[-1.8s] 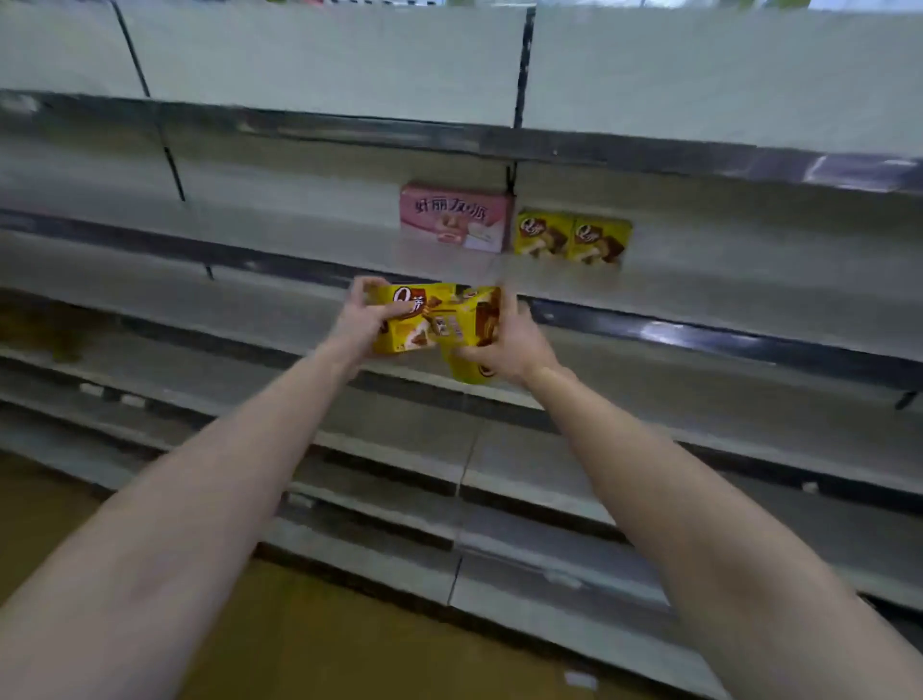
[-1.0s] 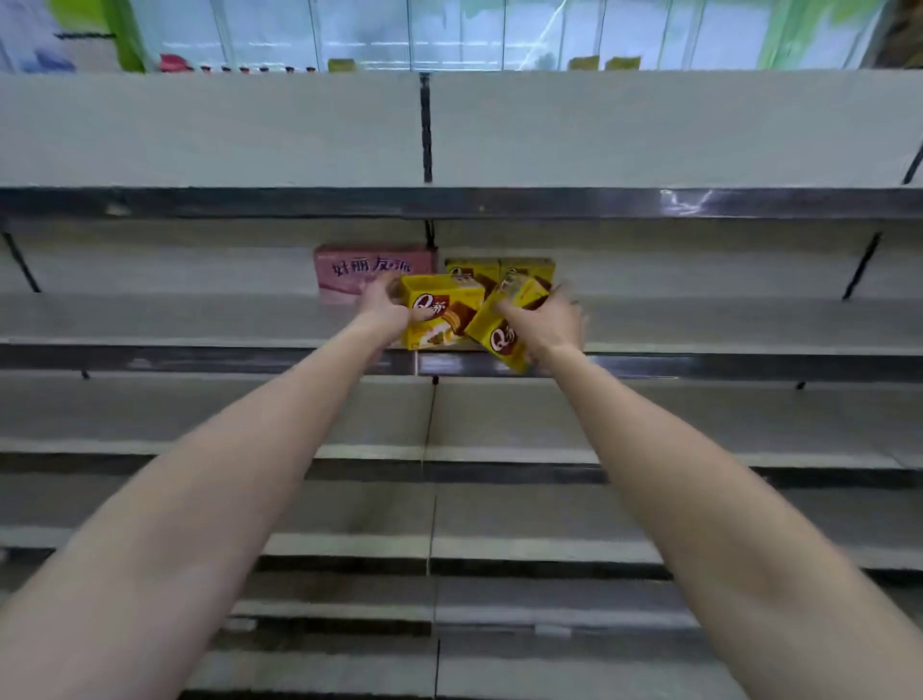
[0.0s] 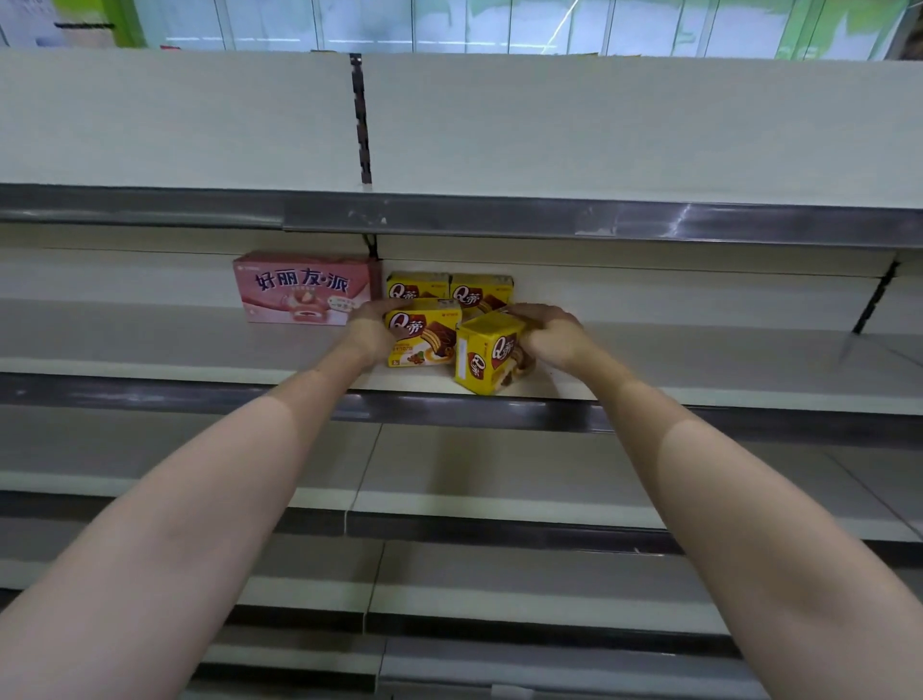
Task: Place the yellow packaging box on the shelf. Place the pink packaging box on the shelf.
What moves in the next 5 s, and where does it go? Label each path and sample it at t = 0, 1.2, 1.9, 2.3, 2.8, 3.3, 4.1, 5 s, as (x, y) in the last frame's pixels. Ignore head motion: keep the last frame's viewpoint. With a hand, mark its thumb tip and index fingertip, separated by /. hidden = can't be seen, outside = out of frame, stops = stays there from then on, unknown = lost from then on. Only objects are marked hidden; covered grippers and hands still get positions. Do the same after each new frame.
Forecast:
small yellow Q cake box: (423, 333) (422, 317) (416, 314) (407, 313) stops
small yellow Q cake box: (492, 352) (476, 318) (461, 312) (476, 316) stops
left hand: (405, 330)/(408, 301) (387, 327)/(406, 290) (395, 323)/(402, 282) (292, 325)/(302, 321) (65, 463)/(76, 458) outside unknown
right hand: (524, 337)/(509, 310) (477, 344)/(490, 293) (459, 324)/(467, 281) (352, 331)/(350, 308) (183, 431)/(179, 420) outside unknown

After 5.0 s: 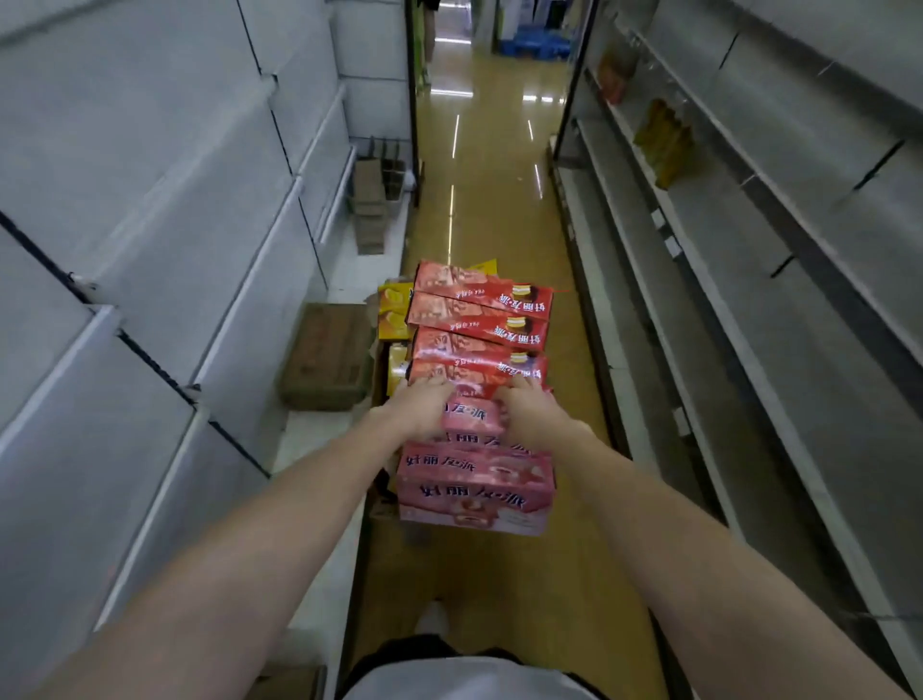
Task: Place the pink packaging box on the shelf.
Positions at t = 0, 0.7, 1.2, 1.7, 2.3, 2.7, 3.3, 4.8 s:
pink strawberry pie box: (473, 426) (510, 343) (719, 323) outside outside outside outside outside
left hand: (443, 429)/(453, 388) (481, 320)/(482, 287) (722, 286)/(744, 262) outside outside outside outside outside
right hand: (508, 439)/(499, 413) (545, 343)/(548, 299) (772, 318)/(782, 281) outside outside outside outside outside

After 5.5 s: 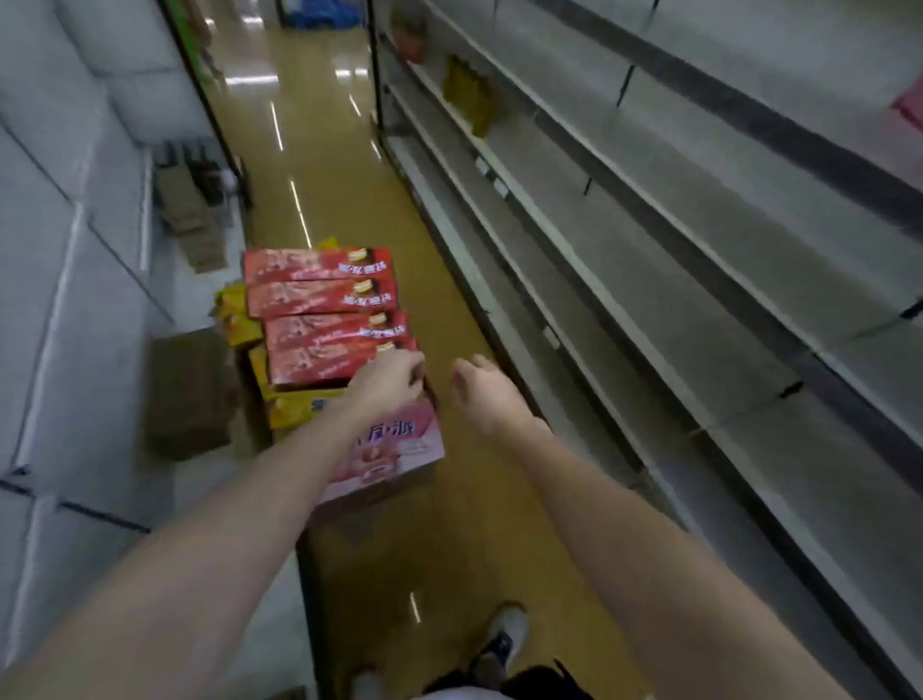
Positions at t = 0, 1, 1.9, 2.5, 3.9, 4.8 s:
pink strawberry pie box: (382, 447) (359, 445) (409, 434) (551, 376) outside outside
left hand: (415, 380)/(417, 382) (334, 439)/(329, 416) (397, 439)/(399, 398) (547, 363)/(585, 326) (921, 145)/outside outside
right hand: (454, 391)/(453, 387) (354, 432)/(357, 396) (418, 436)/(419, 399) (568, 376)/(603, 343) outside outside

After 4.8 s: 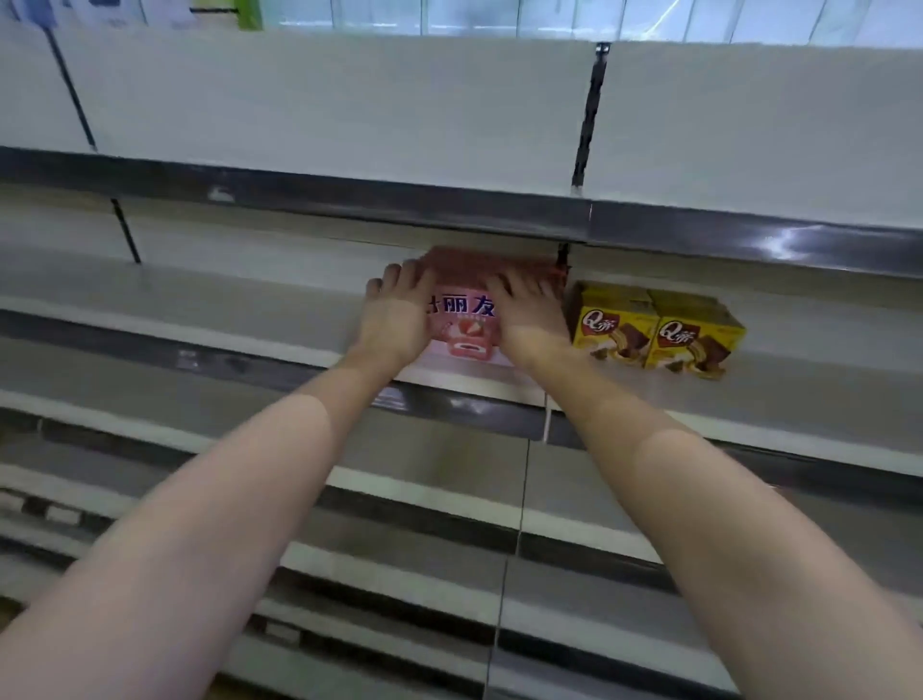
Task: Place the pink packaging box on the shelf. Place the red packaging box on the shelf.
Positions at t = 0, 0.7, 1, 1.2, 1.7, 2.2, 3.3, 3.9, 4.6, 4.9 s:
red chocolate pie box: outside outside outside outside outside outside hidden outside (276, 622) (386, 419)
left hand: (430, 321)/(426, 279) outside outside unknown
right hand: (492, 329)/(489, 278) outside outside outside unknown

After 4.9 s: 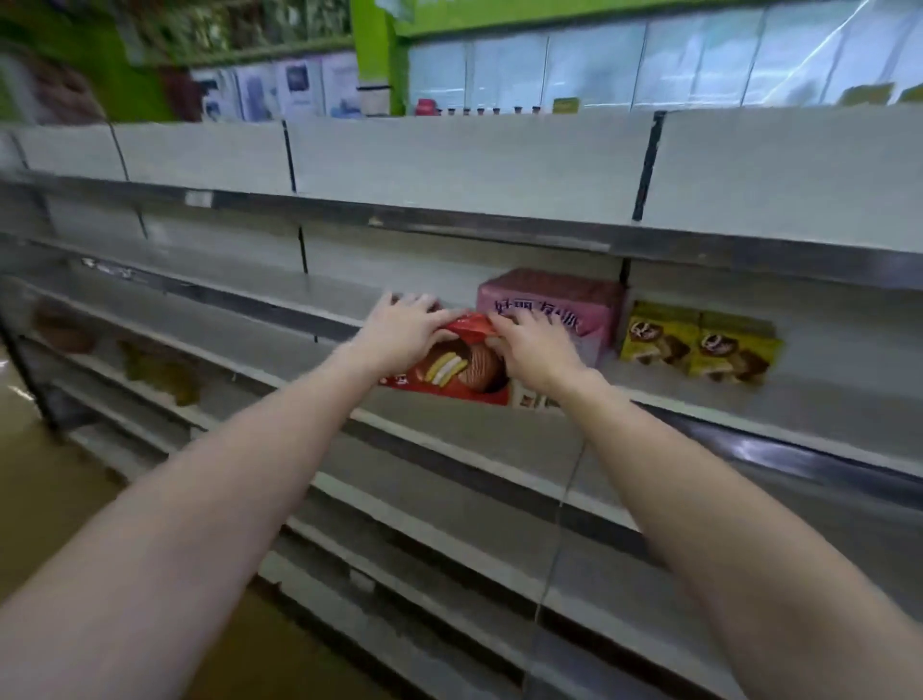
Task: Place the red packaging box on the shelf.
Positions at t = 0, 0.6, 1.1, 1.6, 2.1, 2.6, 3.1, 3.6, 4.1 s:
red chocolate pie box: (459, 364) (414, 316) (388, 297) (417, 286) (433, 280) (437, 280) (435, 278) (431, 277) (410, 300)
left hand: (454, 329)/(462, 305) (403, 290)/(412, 267) (384, 271)/(394, 264) (410, 302)/(421, 261) (428, 293)/(439, 253) (434, 288)/(442, 252) (426, 288)/(436, 257) (379, 278)/(387, 262) (397, 264)/(402, 266)
right hand: (491, 338)/(491, 312) (434, 297)/(437, 273) (392, 300)/(412, 275) (427, 300)/(440, 265) (452, 282)/(460, 271) (457, 281)/(462, 262) (450, 280)/(459, 255) (420, 275)/(433, 251) (435, 270)/(445, 267)

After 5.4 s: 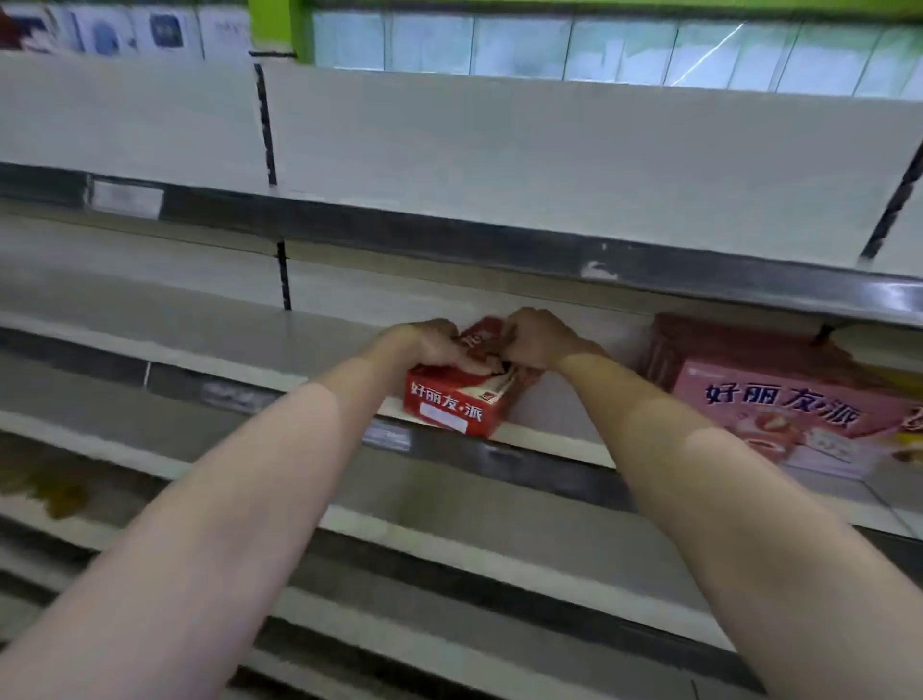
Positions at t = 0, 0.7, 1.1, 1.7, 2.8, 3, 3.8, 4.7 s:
red chocolate pie box: (470, 381) (542, 356) (554, 355) (560, 339) (546, 337) (546, 337) hidden hidden
left hand: (496, 377)/(466, 363) (513, 371)/(539, 306) (516, 387)/(536, 318) (518, 354)/(530, 308) (359, 325)/(358, 317) (169, 354)/(170, 357) unknown
right hand: (490, 352)/(497, 356) (566, 383)/(542, 338) (566, 381)/(566, 312) (589, 352)/(596, 314) (390, 329)/(380, 320) (229, 367)/(222, 369) unknown

